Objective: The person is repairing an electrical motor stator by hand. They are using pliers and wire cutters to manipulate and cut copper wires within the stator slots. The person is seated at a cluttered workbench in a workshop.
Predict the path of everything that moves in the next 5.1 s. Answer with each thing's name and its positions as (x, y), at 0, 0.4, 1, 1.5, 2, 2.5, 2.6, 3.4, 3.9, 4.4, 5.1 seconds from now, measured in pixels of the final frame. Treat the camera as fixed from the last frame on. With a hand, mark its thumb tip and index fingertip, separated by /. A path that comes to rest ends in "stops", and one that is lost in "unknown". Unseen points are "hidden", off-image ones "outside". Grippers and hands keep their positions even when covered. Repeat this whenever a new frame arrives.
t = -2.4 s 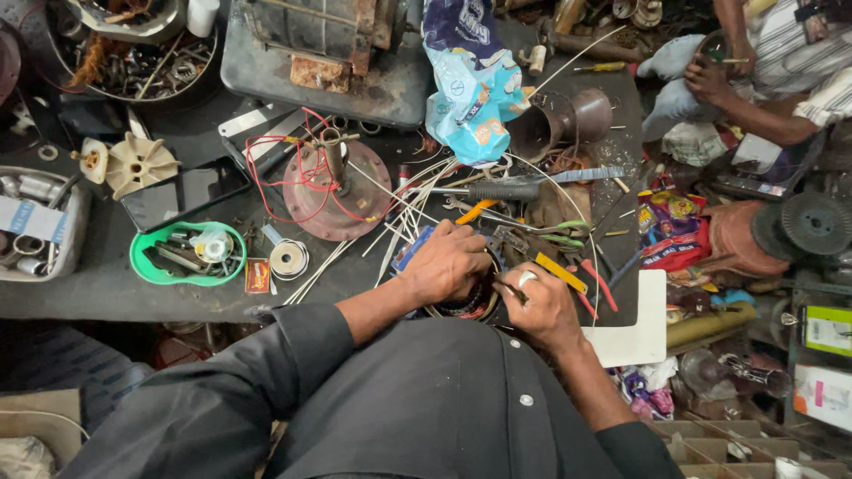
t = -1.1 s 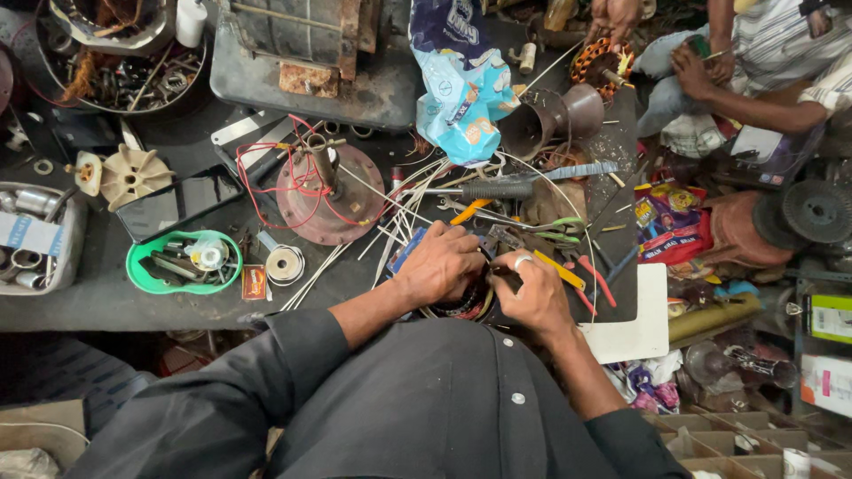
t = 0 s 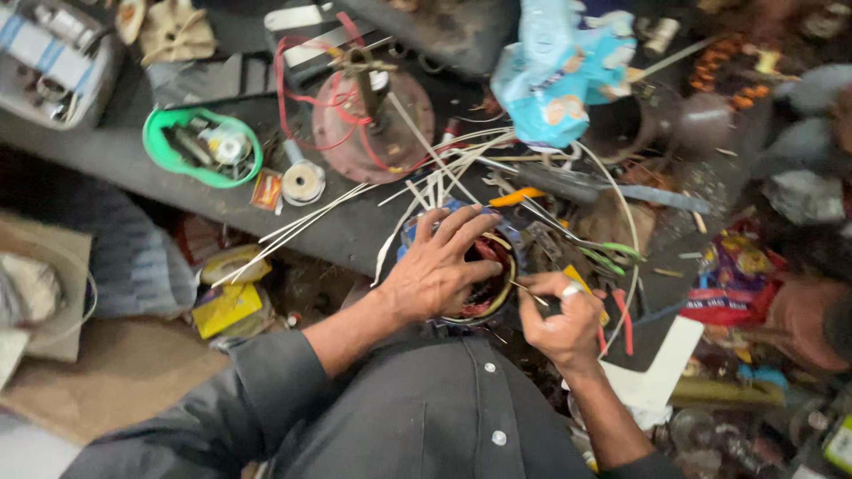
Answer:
short white insulation sleeve: (532, 295) (551, 308) (547, 329) (550, 321) (567, 293) (554, 290) (556, 292) (557, 318) stops
left hand: (469, 286)/(498, 269) (508, 306)/(506, 278) (516, 324)/(518, 306) (522, 319)/(524, 296) (515, 326)/(521, 307) (521, 323)/(525, 300) (523, 324)/(526, 302) (528, 311)/(521, 309) stops
right hand: (524, 289)/(535, 290) (539, 307)/(557, 288) (536, 320)/(537, 313) (546, 322)/(546, 312) (564, 291)/(563, 282) (549, 295)/(551, 285) (550, 298)/(553, 288) (545, 322)/(552, 311) stops

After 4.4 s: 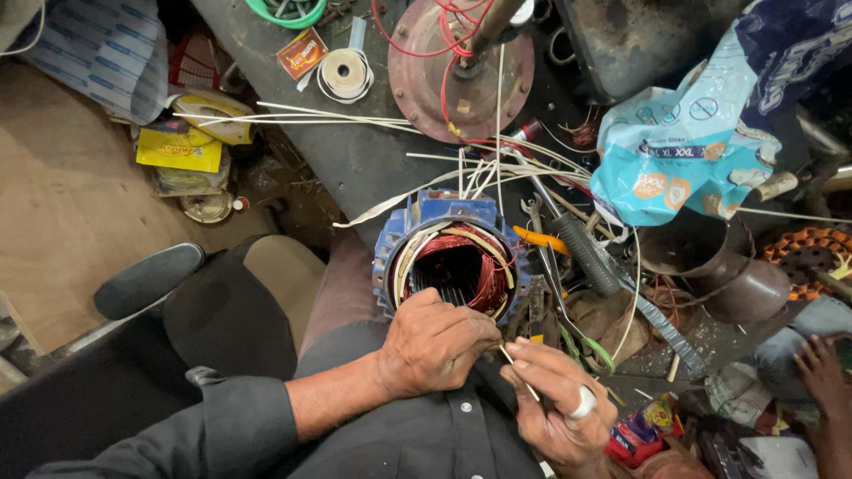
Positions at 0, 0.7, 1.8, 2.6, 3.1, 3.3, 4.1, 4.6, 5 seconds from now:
short white insulation sleeve: (520, 374) (520, 369) (502, 325) hidden hidden hidden (480, 319) hidden hidden
left hand: (495, 345)/(493, 336) (497, 342)/(493, 335) (474, 320)/(469, 297) (473, 323)/(469, 298) (472, 322)/(468, 297) (470, 325)/(468, 294) (449, 326)/(472, 282) (476, 279)/(521, 266) (491, 282)/(507, 269)
right hand: (503, 365)/(521, 361) (500, 363)/(521, 357) (493, 317)/(503, 316) (487, 323)/(498, 328) (486, 321)/(499, 329) (477, 319)/(500, 330) (476, 338)/(506, 301) (475, 304)/(533, 270) (483, 284)/(534, 268)

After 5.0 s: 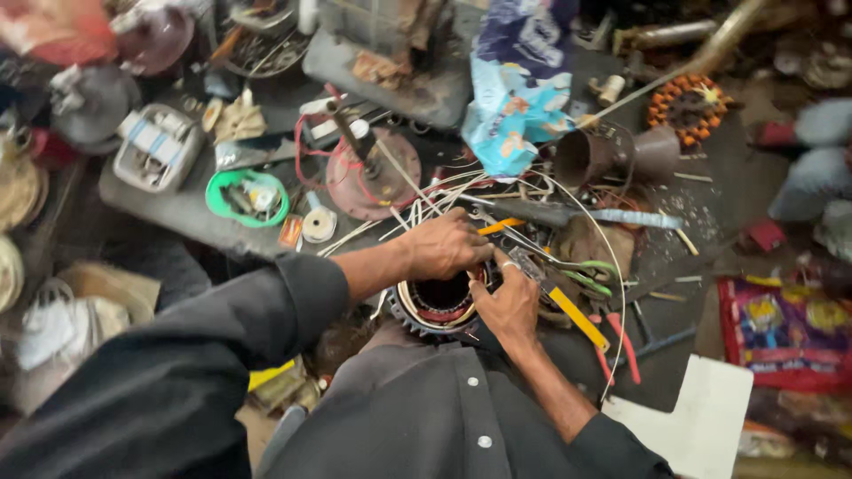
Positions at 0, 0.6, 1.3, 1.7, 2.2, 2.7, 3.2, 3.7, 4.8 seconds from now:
blue motor stator with copper windings: (442, 286) (428, 284) (425, 287) (435, 289) (435, 274) (430, 266) (429, 271) (435, 273) (413, 275)
left hand: (473, 271)/(475, 257) (457, 273)/(475, 244) (456, 277)/(471, 262) (447, 268)/(472, 274) (469, 266)/(480, 251) (470, 278)/(482, 258) (350, 349)/(342, 339) (448, 353)/(463, 336) (404, 351)/(403, 343)
right hand: (472, 279)/(497, 247) (462, 275)/(487, 256) (457, 275)/(492, 258) (474, 289)/(480, 286) (498, 269)/(502, 260) (493, 298)/(495, 292) (600, 334)/(603, 325) (579, 323)/(578, 315) (587, 353)/(561, 330)

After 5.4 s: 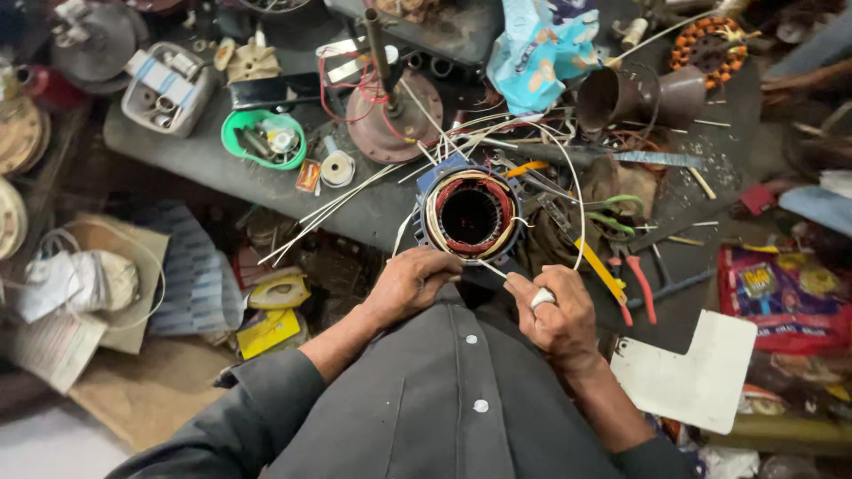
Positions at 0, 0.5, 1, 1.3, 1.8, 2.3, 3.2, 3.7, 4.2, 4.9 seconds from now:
blue motor stator with copper windings: (466, 213) (460, 208) (445, 211) (443, 212) (447, 203) stops
green-handled scissors: (586, 209) (586, 209) (586, 209) (586, 209) (586, 209) (586, 209) (561, 217) (618, 253) (627, 240) (611, 219)
short white insulation sleeve: (494, 269) (470, 256) (462, 268) (474, 278) (479, 266) hidden hidden hidden hidden hidden
long curved white sleeve tube: (574, 176) (574, 176) (574, 176) (574, 176) (574, 176) (611, 148) (654, 149) (665, 121) (695, 103) (667, 147)
left hand: (453, 276)/(458, 265) (442, 271)/(448, 259) (435, 276)/(451, 263) (441, 274)/(454, 265) (450, 269)/(464, 252) (512, 183)/(512, 179) (573, 157)/(565, 154) (579, 140)/(571, 142) (595, 140)/(588, 137) (495, 139)/(498, 122)
right hand: (508, 283)/(515, 277) (477, 270)/(483, 271) (463, 275)/(467, 264) (466, 279)/(471, 269) (478, 269)/(481, 263) (586, 239)/(611, 218) (562, 253)/(581, 241) (626, 279)/(619, 298) (587, 270)/(603, 267) (524, 215)/(540, 201)

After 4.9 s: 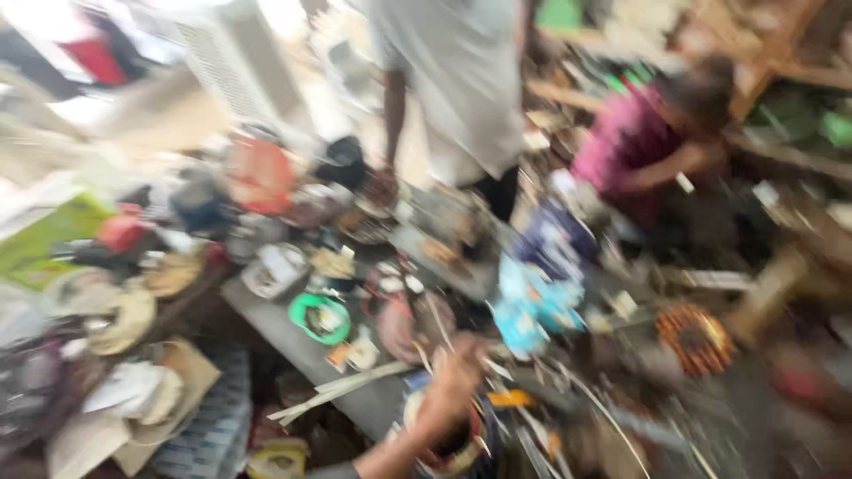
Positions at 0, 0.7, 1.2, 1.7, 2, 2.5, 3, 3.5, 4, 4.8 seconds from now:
blue motor stator with copper windings: (450, 428) (448, 422) (460, 431) (461, 434) (465, 435) (464, 435) (461, 441) (463, 445) (464, 444) (464, 436)
green-handled scissors: outside (542, 449) stops
left hand: (482, 376)/(487, 362) (448, 437)/(457, 421) outside outside outside outside (431, 435)/(443, 419) (431, 439)/(440, 427) (430, 439)/(439, 429) outside/(457, 475)
right hand: (525, 455)/(544, 443) outside outside outside outside outside outside outside outside outside

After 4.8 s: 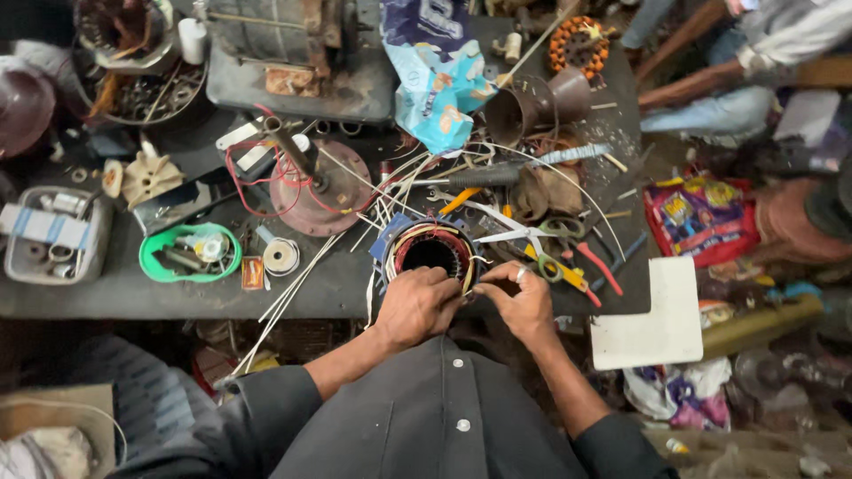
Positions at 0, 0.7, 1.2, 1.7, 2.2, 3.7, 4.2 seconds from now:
blue motor stator with copper windings: (426, 261) (416, 265) (411, 278) (411, 278) (411, 278) (411, 278) (406, 267)
green-handled scissors: (528, 232) (521, 231) (520, 229) (518, 225) (317, 349) (517, 197) (518, 206)
short white insulation sleeve: hidden hidden hidden hidden hidden (397, 277) (497, 236)
long straight white sleeve tube: (293, 293) (293, 293) (293, 293) (294, 308) (270, 323) (269, 309) (269, 309)
left hand: (462, 303)/(451, 296) (390, 320)/(376, 316) (252, 378)/(242, 383) (254, 342)/(236, 335) (245, 334)/(243, 324) (393, 293)/(378, 270) (469, 303)/(459, 283)
right hand: (479, 285)/(484, 278) (549, 264)/(550, 230) unknown

